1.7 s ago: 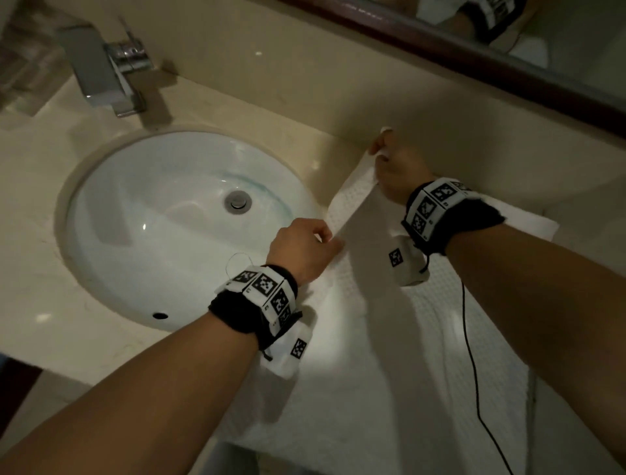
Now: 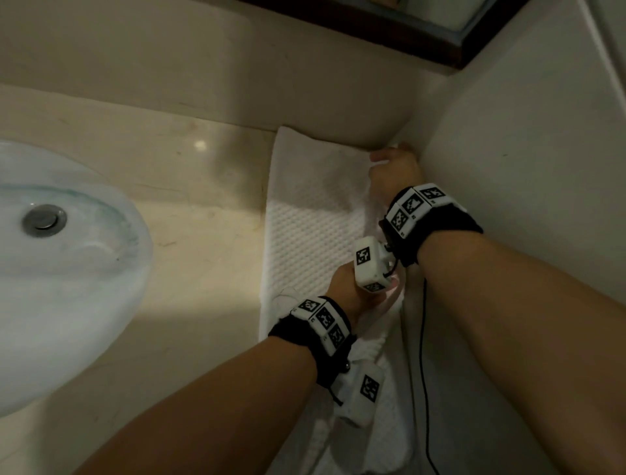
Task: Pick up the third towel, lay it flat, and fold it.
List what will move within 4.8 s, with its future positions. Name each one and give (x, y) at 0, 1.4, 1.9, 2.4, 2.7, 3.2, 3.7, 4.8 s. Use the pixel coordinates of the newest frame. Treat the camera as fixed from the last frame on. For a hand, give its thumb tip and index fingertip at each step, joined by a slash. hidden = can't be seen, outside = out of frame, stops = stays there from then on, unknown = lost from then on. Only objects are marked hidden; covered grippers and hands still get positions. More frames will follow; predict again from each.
white textured towel: (323, 279) (319, 346) (322, 371) (332, 369) (334, 355) (335, 384) (332, 371) outside
left hand: (399, 290)/(387, 270) (266, 454)/(271, 453) outside outside outside/(350, 474) outside outside/(268, 456) outside
right hand: (376, 171)/(374, 162) (311, 405)/(325, 399) (363, 411)/(362, 404) (406, 421)/(408, 416) (385, 437)/(389, 444) (385, 455)/(390, 450) (354, 474)/(374, 461) outside

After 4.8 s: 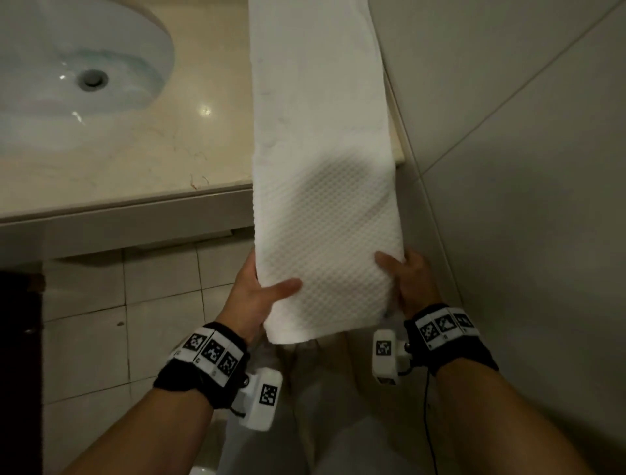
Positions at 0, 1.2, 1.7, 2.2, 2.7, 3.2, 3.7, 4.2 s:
white textured towel: (323, 162) (316, 111) (313, 107) (324, 88) (327, 83) (336, 93) (327, 102) (323, 95)
left hand: (304, 283)/(286, 246) (231, 261)/(256, 200) (236, 175)/(246, 175) (228, 159)/(250, 167) (259, 167)/(259, 148) (236, 145)/(247, 145) (221, 159)/(240, 134) (251, 183)/(239, 146)
right hand: (374, 254)/(377, 246) (398, 287)/(413, 249) (384, 266)/(409, 206) (415, 241)/(414, 216) (406, 245)/(430, 187) (462, 186)/(435, 193) (459, 198)/(451, 202) (419, 205)/(421, 192)

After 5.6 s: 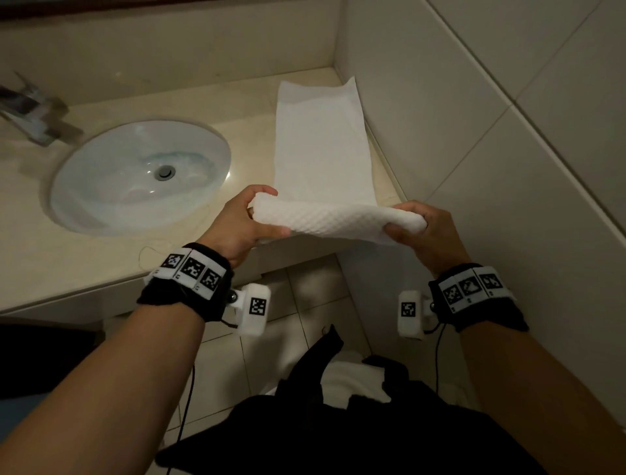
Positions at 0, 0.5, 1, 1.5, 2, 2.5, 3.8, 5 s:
white textured towel: (325, 176) (328, 166) (332, 149) (332, 144) (332, 142) (324, 131) (315, 137) (313, 148)
left hand: (291, 236)/(281, 200) (290, 192)/(284, 203) (300, 171)/(292, 157) (299, 161)/(290, 186) (306, 182)/(295, 148) (286, 144)/(287, 146) (287, 152)/(278, 121) (282, 133)/(282, 135)
right hand: (384, 228)/(389, 216) (396, 193)/(397, 197) (387, 177)/(387, 176) (379, 186)/(388, 160) (376, 169)/(381, 169) (368, 168)/(375, 158) (360, 151)/(361, 163) (342, 164)/(355, 152)

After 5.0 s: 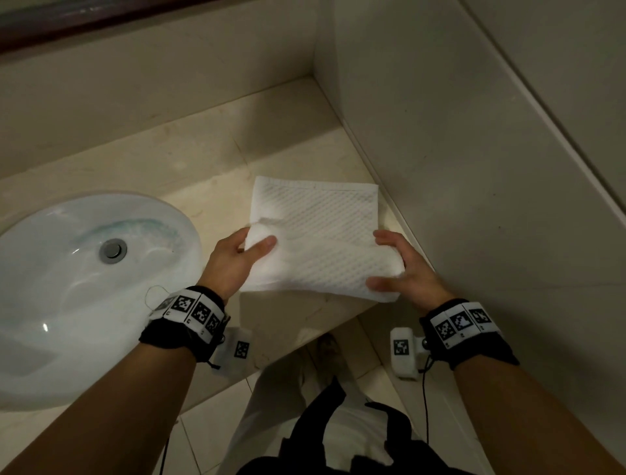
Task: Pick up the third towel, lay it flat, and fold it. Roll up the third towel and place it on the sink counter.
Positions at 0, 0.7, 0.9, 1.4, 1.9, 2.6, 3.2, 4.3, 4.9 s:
white textured towel: (318, 247) (320, 255) (319, 256) (300, 257) (288, 260) (185, 304) outside outside outside
left hand: (272, 234)/(270, 225) (279, 239)/(274, 233) (264, 214)/(262, 238) (265, 217)/(227, 217) (279, 226)/(273, 237) (163, 280)/(166, 261) outside outside outside
right hand: (366, 280)/(373, 239) (362, 271)/(376, 236) (358, 275)/(374, 232) (337, 266)/(364, 282) (280, 250)/(291, 245) (167, 301)/(177, 271) outside outside outside

